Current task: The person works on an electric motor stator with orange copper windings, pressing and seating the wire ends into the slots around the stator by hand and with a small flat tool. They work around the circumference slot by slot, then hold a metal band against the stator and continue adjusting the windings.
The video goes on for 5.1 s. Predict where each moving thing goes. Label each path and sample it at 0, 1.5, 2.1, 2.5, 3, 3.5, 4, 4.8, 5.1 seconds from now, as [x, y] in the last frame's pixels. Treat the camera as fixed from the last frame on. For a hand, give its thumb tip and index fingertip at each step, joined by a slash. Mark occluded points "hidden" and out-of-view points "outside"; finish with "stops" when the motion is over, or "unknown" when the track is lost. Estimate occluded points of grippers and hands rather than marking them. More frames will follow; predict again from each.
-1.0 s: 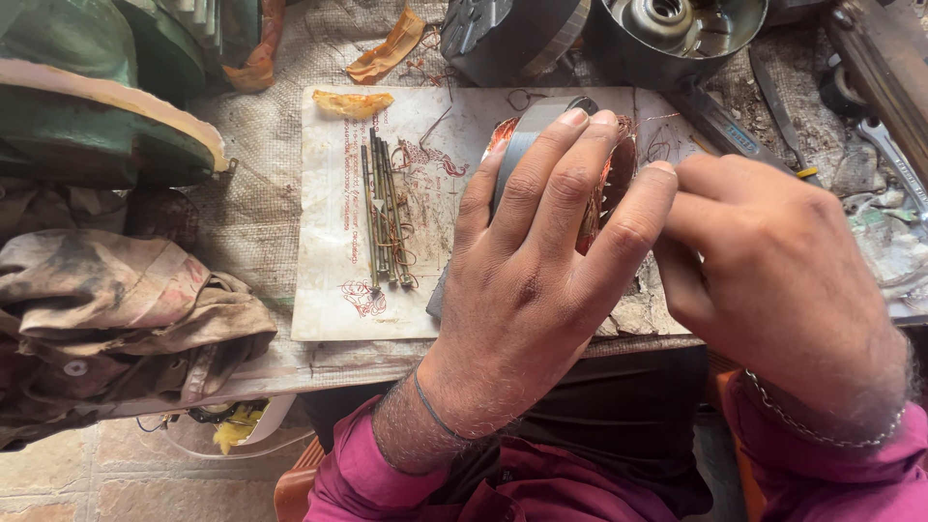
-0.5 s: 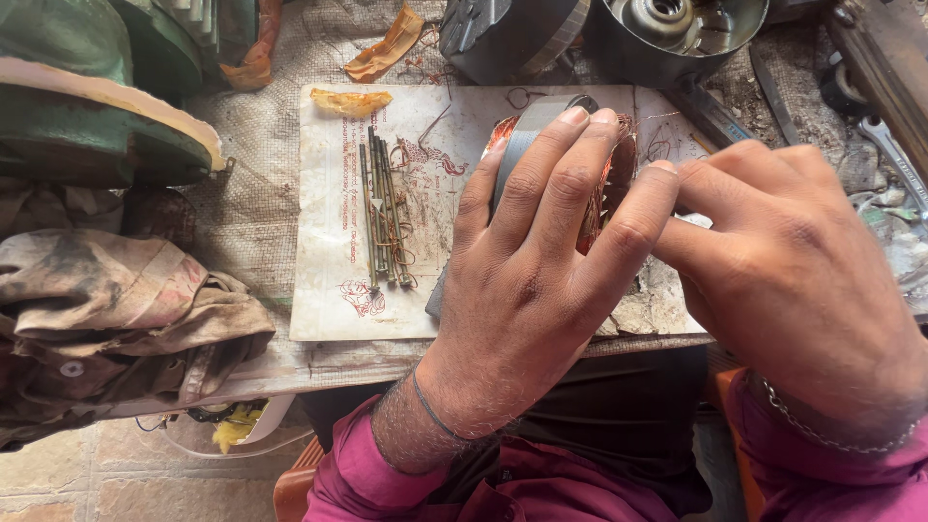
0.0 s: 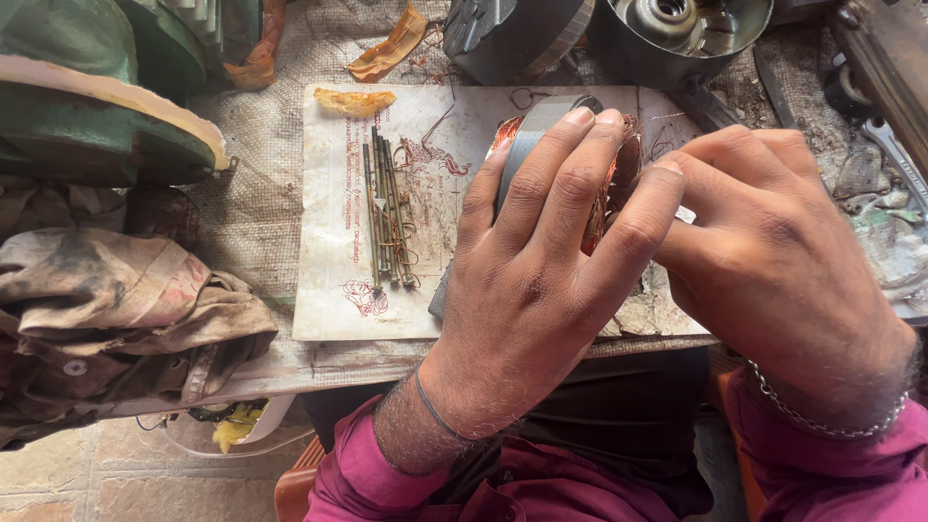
small flat white tool: [684, 215] [686, 211] [694, 194] [699, 209] hidden hidden hidden hidden hidden
right hand: [660, 230]/[637, 218] [665, 232]/[636, 232] [685, 213]/[657, 210] [674, 224]/[649, 212] [679, 238]/[638, 217] [677, 238]/[641, 217] [680, 242]/[640, 224] [666, 239]/[651, 226] [650, 247]/[655, 237]

